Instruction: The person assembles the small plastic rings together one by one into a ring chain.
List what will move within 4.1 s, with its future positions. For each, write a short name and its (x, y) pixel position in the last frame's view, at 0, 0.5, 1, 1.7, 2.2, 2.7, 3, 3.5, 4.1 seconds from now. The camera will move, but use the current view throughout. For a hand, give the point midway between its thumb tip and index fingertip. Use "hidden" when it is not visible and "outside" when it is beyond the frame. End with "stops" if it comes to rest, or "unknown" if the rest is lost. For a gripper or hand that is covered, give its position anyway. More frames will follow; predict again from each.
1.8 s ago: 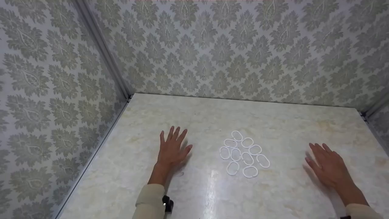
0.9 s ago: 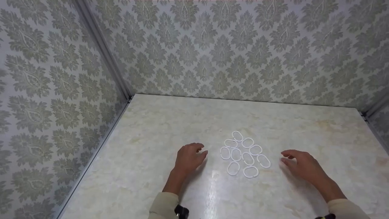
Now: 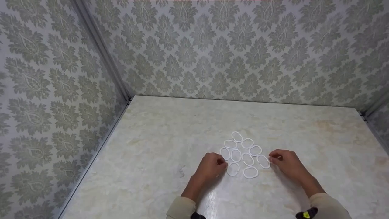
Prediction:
white plastic ring: (233, 169) (233, 169) (232, 170) (231, 166) (230, 165) (231, 167) (230, 167) (233, 165) (235, 159)
white plastic ring: (263, 161) (263, 161) (264, 163) (265, 163) (266, 162) (268, 161) (268, 157) (263, 156) (255, 158)
right hand: (265, 157) (263, 160) (264, 160) (264, 159) (265, 157) (266, 156) (266, 152) (261, 152) (254, 154)

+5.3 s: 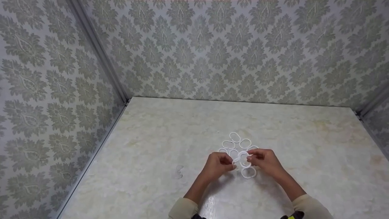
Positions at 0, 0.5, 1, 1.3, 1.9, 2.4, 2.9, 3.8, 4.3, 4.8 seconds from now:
white plastic ring: (238, 162) (239, 163) (238, 166) (238, 168) (236, 170) (230, 171) (226, 173) (225, 176) stops
white plastic ring: (244, 159) (243, 157) (241, 156) (241, 156) (241, 156) (238, 158) (234, 160) (234, 166) stops
left hand: (231, 164) (234, 164) (239, 163) (239, 161) (235, 160) (231, 161) (227, 163) (226, 168) stops
right hand: (243, 155) (244, 155) (242, 155) (241, 156) (240, 157) (240, 159) (250, 155) (246, 165) stops

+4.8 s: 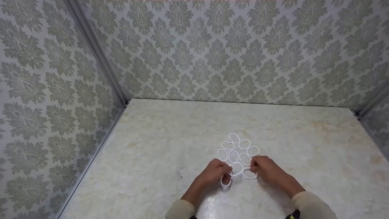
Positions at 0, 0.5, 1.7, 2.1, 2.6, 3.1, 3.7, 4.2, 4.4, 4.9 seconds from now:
white plastic ring: (226, 179) (226, 180) (227, 180) (227, 180) (228, 180) (227, 180) (224, 186) (233, 188) stops
white plastic ring: (236, 168) (236, 169) (236, 170) (237, 170) (239, 171) (237, 172) (231, 177) (234, 178) (233, 178) (234, 182)
white plastic ring: (250, 173) (250, 171) (246, 160) (245, 159) (241, 160) (239, 164) (241, 172) (243, 174) stops
right hand: (247, 168) (247, 167) (245, 156) (244, 155) (240, 156) (237, 159) (239, 166) stops

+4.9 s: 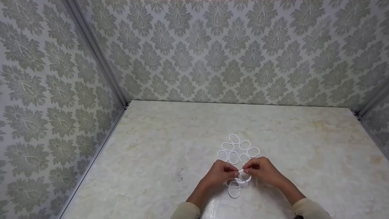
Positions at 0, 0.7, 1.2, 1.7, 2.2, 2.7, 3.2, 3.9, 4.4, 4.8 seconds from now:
white plastic ring: (253, 152) (253, 152) (253, 152) (253, 152) (254, 155) (254, 157) (256, 155) (251, 156) (249, 160) (247, 163)
right hand: (240, 168) (252, 158) (256, 150) (251, 147) (249, 150) (252, 151) (254, 149) (251, 152) (248, 155) (247, 159)

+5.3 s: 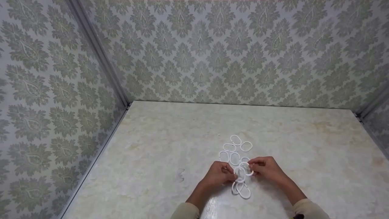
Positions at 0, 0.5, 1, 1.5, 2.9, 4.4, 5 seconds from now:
white plastic ring: (244, 191) (244, 192) (248, 189) (248, 189) (246, 185) stops
white plastic ring: (239, 174) (240, 175) (240, 175) (241, 177) (237, 174) (232, 177) (230, 176)
white plastic ring: (246, 168) (248, 170) (244, 171) (246, 168) (241, 164) (237, 167) (232, 163)
left hand: (232, 175) (233, 175) (232, 176) (233, 177) (235, 169) (232, 169) (225, 163)

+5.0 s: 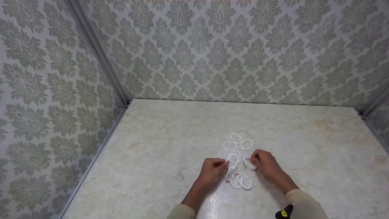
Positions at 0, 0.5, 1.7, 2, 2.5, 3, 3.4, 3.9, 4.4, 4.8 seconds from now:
white plastic ring: (245, 182) (244, 181) (242, 179) (240, 180) (212, 181) (202, 176) (206, 180) (206, 180) (202, 181) (197, 183)
white plastic ring: (236, 181) (236, 181) (236, 180) (233, 181) (214, 174) (210, 177) (214, 179) (214, 179) (205, 180) (200, 179)
white plastic ring: (230, 175) (229, 175) (228, 174) (226, 171) (223, 168) (222, 174) (226, 177) (226, 179) (226, 181) (227, 183)
white plastic ring: (233, 162) (230, 163) (233, 162) (233, 160) (235, 162) (235, 172) (237, 172) (241, 175) (236, 180) hidden
white plastic ring: (250, 163) (241, 154) (234, 153) (233, 150) (244, 155) (246, 171) (246, 171) (248, 171) (244, 173) (238, 175)
left hand: (225, 162) (223, 162) (225, 163) (228, 164) (220, 171) (200, 175) (210, 166) (240, 163) (235, 169) (229, 173)
right hand: (248, 158) (241, 149) (233, 149) (234, 146) (244, 151) (245, 165) (243, 166) (242, 164) (239, 167) (232, 169)

